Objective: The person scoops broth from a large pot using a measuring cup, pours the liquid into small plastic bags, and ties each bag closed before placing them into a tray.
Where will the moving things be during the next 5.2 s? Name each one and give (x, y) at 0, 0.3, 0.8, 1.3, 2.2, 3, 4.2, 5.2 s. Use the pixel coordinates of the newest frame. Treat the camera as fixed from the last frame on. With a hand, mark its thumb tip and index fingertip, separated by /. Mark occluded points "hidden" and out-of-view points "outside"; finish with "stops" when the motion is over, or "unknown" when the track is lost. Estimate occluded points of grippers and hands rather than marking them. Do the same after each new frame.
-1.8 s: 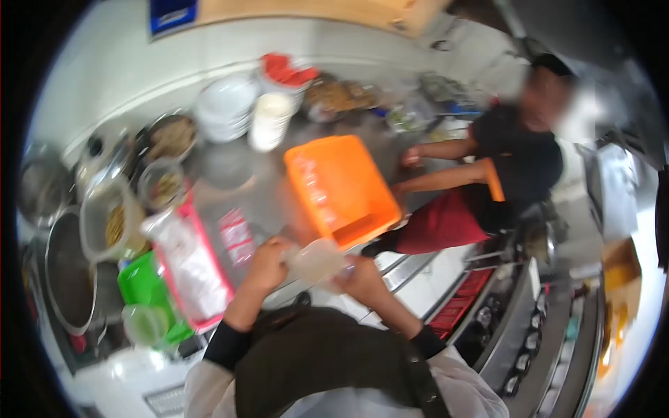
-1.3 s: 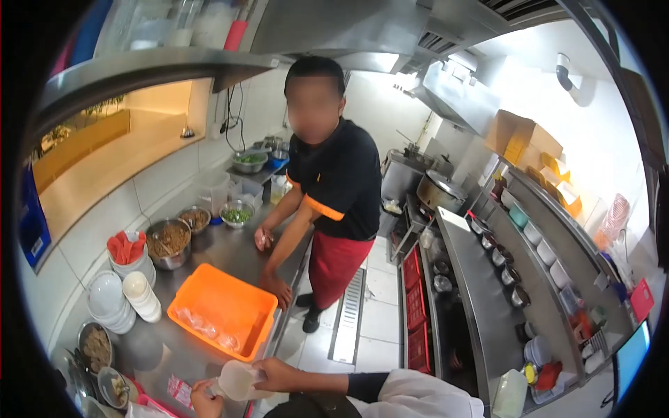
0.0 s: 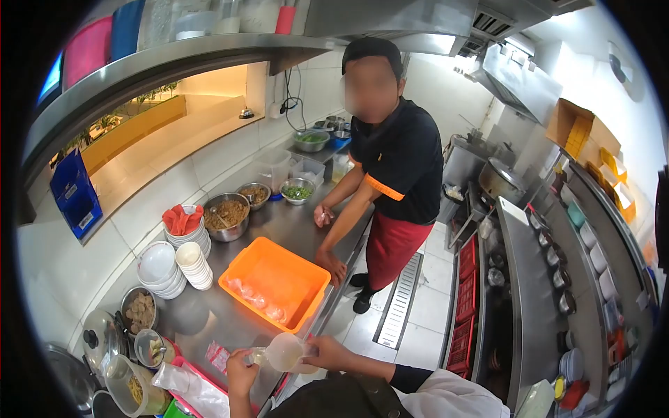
translucent measuring cup: (285, 352) (283, 352) (280, 352) (282, 354) (262, 364) (265, 361) outside outside
right hand: (302, 361)/(306, 351) (301, 361)/(304, 351) (298, 361)/(301, 351) (298, 361)/(302, 351) (277, 362)/(281, 353) (280, 356)/(284, 349) outside/(175, 414) (257, 347)/(255, 345)

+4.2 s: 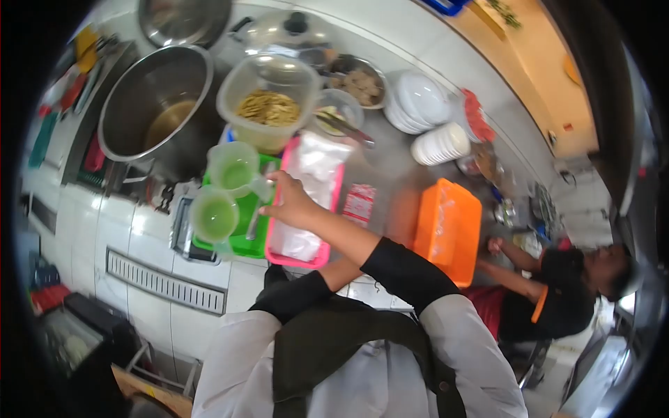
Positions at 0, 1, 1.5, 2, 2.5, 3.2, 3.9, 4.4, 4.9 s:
small plastic bag of broth: hidden (409, 261) (415, 264) (418, 268) (417, 268) (412, 268) (415, 267) (418, 265) (431, 257)
left hand: (392, 266)/(401, 257) (398, 264)/(398, 255) (415, 253)/(410, 245) (417, 252)/(416, 251) (415, 249)/(413, 247) (415, 249)/(412, 243) (417, 249)/(415, 245) (426, 250)/(422, 246) (425, 267)/(439, 246)
right hand: (269, 206)/(271, 178) (421, 262)/(421, 259) (431, 261)/(432, 259) (436, 262)/(438, 259) (434, 266)/(433, 258) (419, 258)/(425, 254) (424, 264)/(427, 257) (427, 256)/(426, 252) (443, 256)/(440, 253)

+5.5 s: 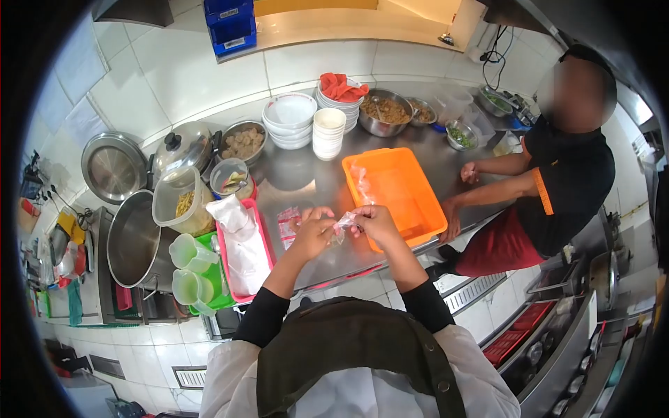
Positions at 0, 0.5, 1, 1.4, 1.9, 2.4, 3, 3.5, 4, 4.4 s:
small plastic bag of broth: (337, 230) (336, 233) (335, 236) (319, 234) (323, 223) (328, 212) (344, 260) (321, 253) stops
left hand: (334, 232)/(335, 234) (333, 247)/(336, 242) (336, 240)/(337, 236) (327, 239)/(325, 226) (322, 218)/(330, 216) (322, 200)/(328, 198) (331, 242)/(333, 238) (312, 258)/(313, 253) (312, 256)/(314, 253) (318, 252)/(315, 247)
right hand: (352, 218)/(348, 217) (349, 254)/(339, 230) (337, 236)/(339, 240) (321, 229)/(324, 227) (323, 239)/(325, 224) (338, 209)/(336, 214) (327, 218)/(309, 215) (316, 237)/(309, 235) (323, 239)/(322, 235) (325, 245)/(323, 241)

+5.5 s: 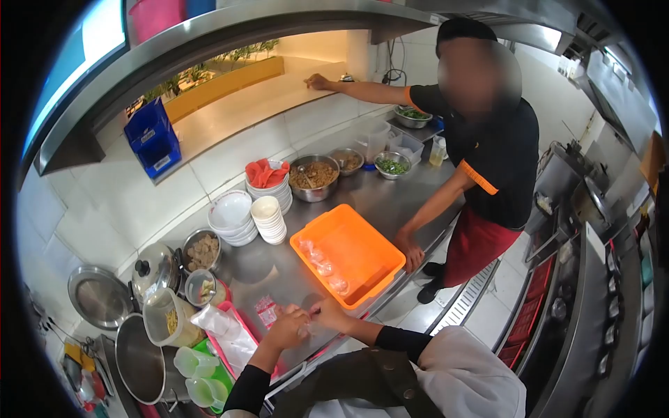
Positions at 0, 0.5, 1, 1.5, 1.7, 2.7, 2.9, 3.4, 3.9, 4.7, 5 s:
left hand: (306, 330)/(307, 323) (309, 321)/(307, 318) (304, 318)/(304, 317) (303, 314)/(302, 313) (304, 313)/(302, 313) (299, 321)/(300, 320) (299, 321)/(299, 319) (296, 324)/(296, 319) stops
right hand: (311, 317)/(310, 314) (316, 316)/(315, 315) (313, 320)/(308, 315) (310, 313)/(305, 304) (308, 316)/(302, 304) (307, 316)/(299, 302) (305, 320)/(304, 315) (302, 321)/(303, 319) (303, 317)/(303, 315) stops

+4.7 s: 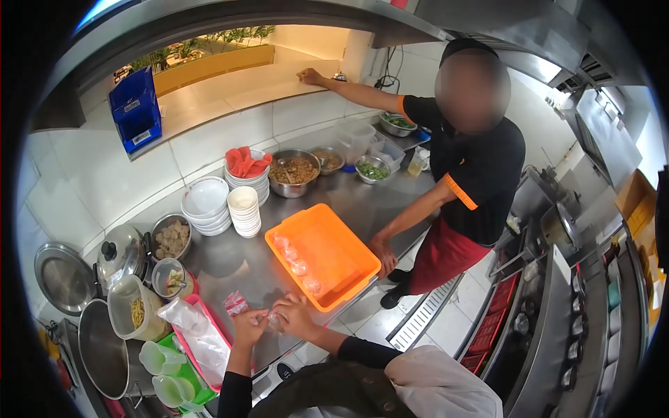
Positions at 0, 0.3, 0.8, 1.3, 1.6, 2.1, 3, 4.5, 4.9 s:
small plastic bag of broth: (273, 322) (274, 323) (272, 323) (270, 318) (274, 319) (275, 322) (307, 290) (323, 296) (323, 296)
red-printed pack of plastic bags: (236, 306) (236, 306) (236, 306) (236, 306) (236, 306) (236, 306) (236, 306) (236, 306) (240, 320)
left hand: (267, 321)/(267, 314) (271, 321)/(268, 318) (264, 320)/(265, 320) (262, 316)/(264, 316) (266, 318)/(266, 318) (279, 319)/(277, 324) (293, 285)/(293, 289) (228, 345)/(226, 339) (263, 378)/(252, 366)
right hand: (278, 317)/(276, 314) (276, 319)/(274, 313) (272, 319)/(272, 313) (269, 320)/(268, 313) (268, 323)/(269, 317) (278, 322)/(280, 317) (307, 283)/(305, 278) (258, 304)/(253, 296) (231, 308)/(233, 305)

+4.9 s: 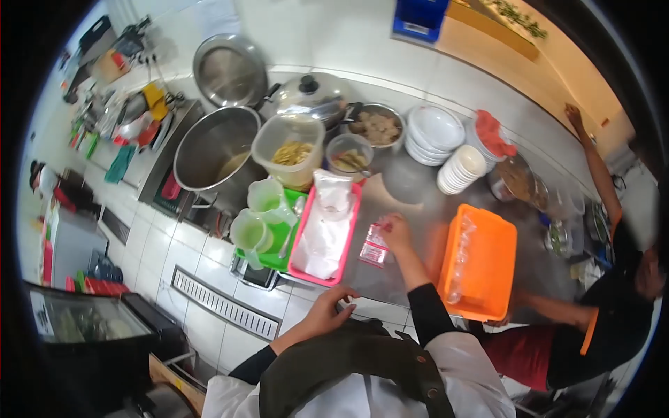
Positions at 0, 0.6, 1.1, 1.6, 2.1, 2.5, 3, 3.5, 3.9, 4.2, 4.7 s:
red-printed pack of plastic bags: (375, 245) (434, 305) (435, 278) (413, 255) (414, 272) (402, 240) (397, 236) (388, 242) stops
empty clear plastic bag: hidden hidden hidden (533, 340) (504, 340) (480, 338) (453, 322) (427, 255) (427, 255) hidden hidden
empty clear plastic bag: hidden hidden hidden hidden hidden (472, 266) (420, 283) (363, 264) (403, 303) (435, 304) (425, 300)
left hand: (352, 311)/(356, 295) (439, 309)/(444, 284) (428, 285)/(435, 262) (417, 274)/(414, 247) (425, 284)/(423, 260) (404, 260)/(394, 235) (423, 264)/(425, 259) (352, 258)/(351, 260) (393, 293)/(390, 286) (436, 311)/(429, 289) (419, 284)/(421, 293)
right hand: (379, 229)/(384, 229) (451, 320)/(453, 309) (462, 300)/(462, 298) (532, 307)/(534, 306) (431, 295)/(432, 284) (498, 285)/(498, 280) (450, 264)/(444, 259) (429, 214)/(434, 215) (410, 291)/(408, 288) (436, 309)/(439, 317) (432, 305)/(437, 316)

